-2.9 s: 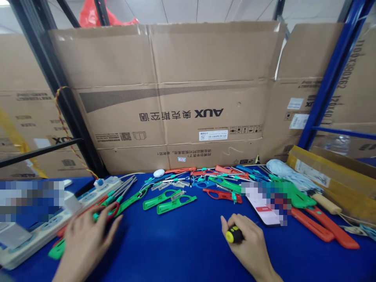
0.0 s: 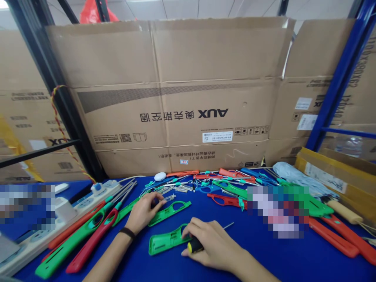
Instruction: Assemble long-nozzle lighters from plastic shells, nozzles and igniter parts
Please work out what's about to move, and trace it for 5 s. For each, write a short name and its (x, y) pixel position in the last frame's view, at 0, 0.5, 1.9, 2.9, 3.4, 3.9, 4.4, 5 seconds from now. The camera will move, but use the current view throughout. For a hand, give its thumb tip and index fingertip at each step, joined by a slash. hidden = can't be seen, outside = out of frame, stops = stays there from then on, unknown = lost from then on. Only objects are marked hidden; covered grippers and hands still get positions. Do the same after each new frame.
screwdriver with black and yellow handle: (198, 244) (198, 245) (197, 246) (223, 222) (212, 224) (238, 258) (218, 221) (216, 221)
green lighter shell half: (170, 239) (169, 248) (170, 247) (213, 253) stops
green lighter shell half: (127, 210) (139, 201) (158, 194) (191, 191) (183, 206) (205, 227) (202, 226) (201, 228)
left hand: (166, 200)/(163, 201) (142, 200)/(134, 202) (157, 193)/(156, 192) (206, 208)/(205, 217) (179, 209)/(181, 203) (176, 202)/(177, 202) (155, 197)/(163, 194) (161, 192)/(163, 190)
right hand: (184, 258)/(185, 240) (188, 252)/(185, 248) (187, 254)/(188, 249) (210, 208)/(209, 206) (200, 219)/(201, 219) (222, 249)/(221, 249) (208, 215)/(211, 218) (207, 226)/(209, 223)

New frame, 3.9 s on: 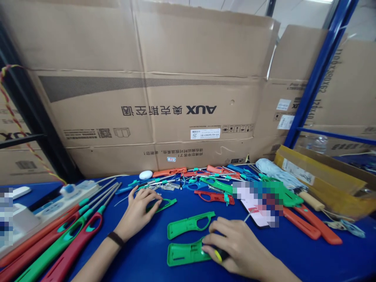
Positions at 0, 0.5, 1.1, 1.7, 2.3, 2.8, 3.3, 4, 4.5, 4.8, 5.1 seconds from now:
screwdriver with black and yellow handle: (221, 253) (203, 218) (202, 218) (204, 213) (203, 213) (202, 213) (214, 204) (206, 211) (208, 222) (211, 221) (204, 228)
metal lighter nozzle with teal collar and wires: hidden hidden hidden hidden (217, 169) (217, 151) (209, 181) (188, 209) (196, 222) (195, 231) (192, 233)
left hand: (161, 201)/(162, 201) (139, 197)/(148, 193) (146, 192)/(148, 189) (199, 175)/(200, 174) (213, 171)/(212, 167) (219, 154)/(217, 152) (208, 183)/(206, 183) (178, 216)/(180, 201) (183, 223)/(183, 219) (189, 233)/(188, 226) (190, 238)/(193, 227)
right hand: (207, 246)/(205, 245) (194, 213)/(197, 215) (193, 223)/(195, 220) (195, 216)/(197, 216) (195, 215)/(196, 215) (195, 216)/(196, 215) (203, 198)/(207, 205) (199, 213)/(196, 211) (194, 230)/(194, 221) (203, 234)/(206, 230) (197, 239)/(199, 236)

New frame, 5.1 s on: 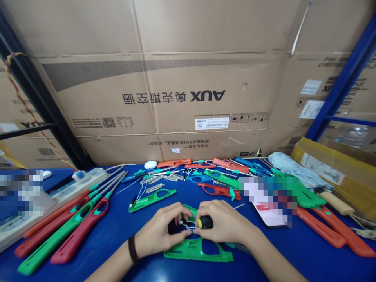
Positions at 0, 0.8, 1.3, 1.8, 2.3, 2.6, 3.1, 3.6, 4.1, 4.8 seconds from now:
screwdriver with black and yellow handle: (205, 222) (210, 211) (204, 223) (206, 223) (206, 223) (208, 218) (208, 212) (210, 216) (206, 219) (207, 216)
green lighter shell half: (198, 251) (192, 231) (182, 224) (183, 224) stops
metal lighter nozzle with teal collar and wires: (192, 226) (198, 213) (191, 221) (193, 221) (194, 218) (195, 217) (194, 213) (196, 216) stops
left hand: (190, 231)/(193, 220) (183, 240)/(183, 221) (185, 233)/(179, 220) (185, 232)/(190, 218) (187, 230)/(192, 215) (188, 233)/(191, 213) (183, 215)/(188, 213) (188, 236)/(187, 219) (187, 231)/(189, 213) (188, 231)/(189, 221)
right hand: (197, 232)/(199, 230) (203, 214)/(202, 217) (205, 227)/(203, 229) (205, 228)/(203, 229) (206, 227)/(205, 229) (207, 222)/(204, 224) (203, 215)/(200, 218) (207, 222)/(204, 224) (206, 224)/(200, 225) (206, 220)/(205, 222)

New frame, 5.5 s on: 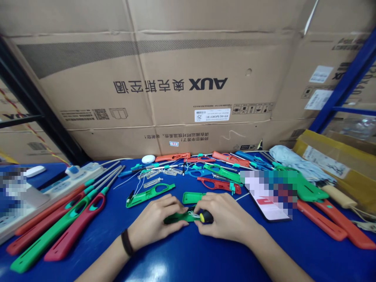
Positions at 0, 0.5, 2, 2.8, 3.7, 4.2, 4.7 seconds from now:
screwdriver with black and yellow handle: (206, 217) (205, 207) (208, 211) (208, 211) (207, 211) (208, 207) (210, 205)
green lighter shell half: (184, 218) (187, 217) (183, 212) (182, 217) (184, 216) (184, 216) (188, 210)
metal lighter nozzle with teal collar and wires: (194, 215) (203, 219) (196, 214) (194, 216) (193, 217) (196, 214) (198, 212)
left hand: (187, 224)/(187, 218) (187, 225)/(190, 214) (179, 217)/(184, 212) (183, 220)/(192, 217) (186, 219)/(190, 219) (188, 221)/(190, 219) (188, 222)/(196, 216)
right hand: (198, 221)/(197, 216) (205, 211)/(197, 210) (202, 216)/(200, 214) (201, 215)/(195, 216) (200, 215)/(196, 216) (202, 210)/(199, 211) (205, 209)/(203, 210)

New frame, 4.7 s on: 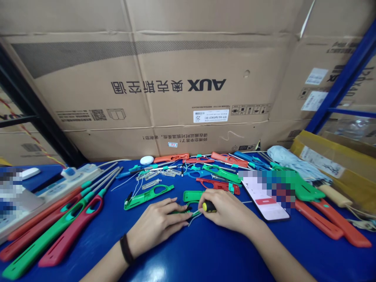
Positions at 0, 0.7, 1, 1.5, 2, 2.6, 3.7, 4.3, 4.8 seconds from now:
screwdriver with black and yellow handle: (209, 206) (204, 219) (212, 215) (220, 208) (222, 208) (222, 204) (224, 222) (222, 207) (222, 216)
metal lighter nozzle with teal collar and wires: (197, 214) (195, 215) (198, 215) (205, 213) (206, 211) (208, 210) (204, 211) (207, 209) (204, 210)
left hand: (187, 224)/(195, 218) (185, 222)/(195, 217) (185, 222)/(196, 218) (181, 218)/(193, 214) stops
right hand: (204, 211)/(202, 211) (204, 221)/(199, 216) (208, 220)/(203, 215) (215, 215)/(211, 212) (217, 211)/(209, 213) (214, 212)/(215, 211) (224, 225)/(207, 213) (215, 209)/(207, 209) (221, 210)/(207, 212)

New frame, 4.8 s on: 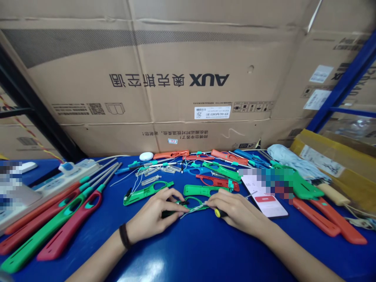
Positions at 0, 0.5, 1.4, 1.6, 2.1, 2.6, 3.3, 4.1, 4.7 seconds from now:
screwdriver with black and yellow handle: (221, 212) (220, 218) (224, 208) (220, 205) (220, 209) (218, 211) (225, 212) (233, 213) (231, 216)
green lighter shell half: (187, 207) (187, 206) (185, 204) (185, 204) (185, 203) (187, 205) (179, 204) (179, 207) (179, 213)
metal lighter nozzle with teal collar and wires: (203, 206) (202, 207) (206, 205) (204, 205) (204, 204) (205, 205) (209, 207) (213, 209) (213, 217)
left hand: (181, 213)/(191, 213) (180, 212)/(191, 212) (177, 209)/(188, 210) (178, 208)/(187, 209) (178, 209)/(188, 209) (179, 212)/(186, 211) (176, 212)/(181, 210) (175, 214)/(179, 208) (178, 219)/(181, 212)
right hand: (221, 207)/(206, 208) (222, 214)/(206, 215) (213, 207)/(209, 205) (212, 207)/(209, 206) (212, 206)/(206, 206) (211, 207)/(207, 205) (214, 210)/(208, 204) (216, 213)/(207, 208) (217, 221)/(206, 214)

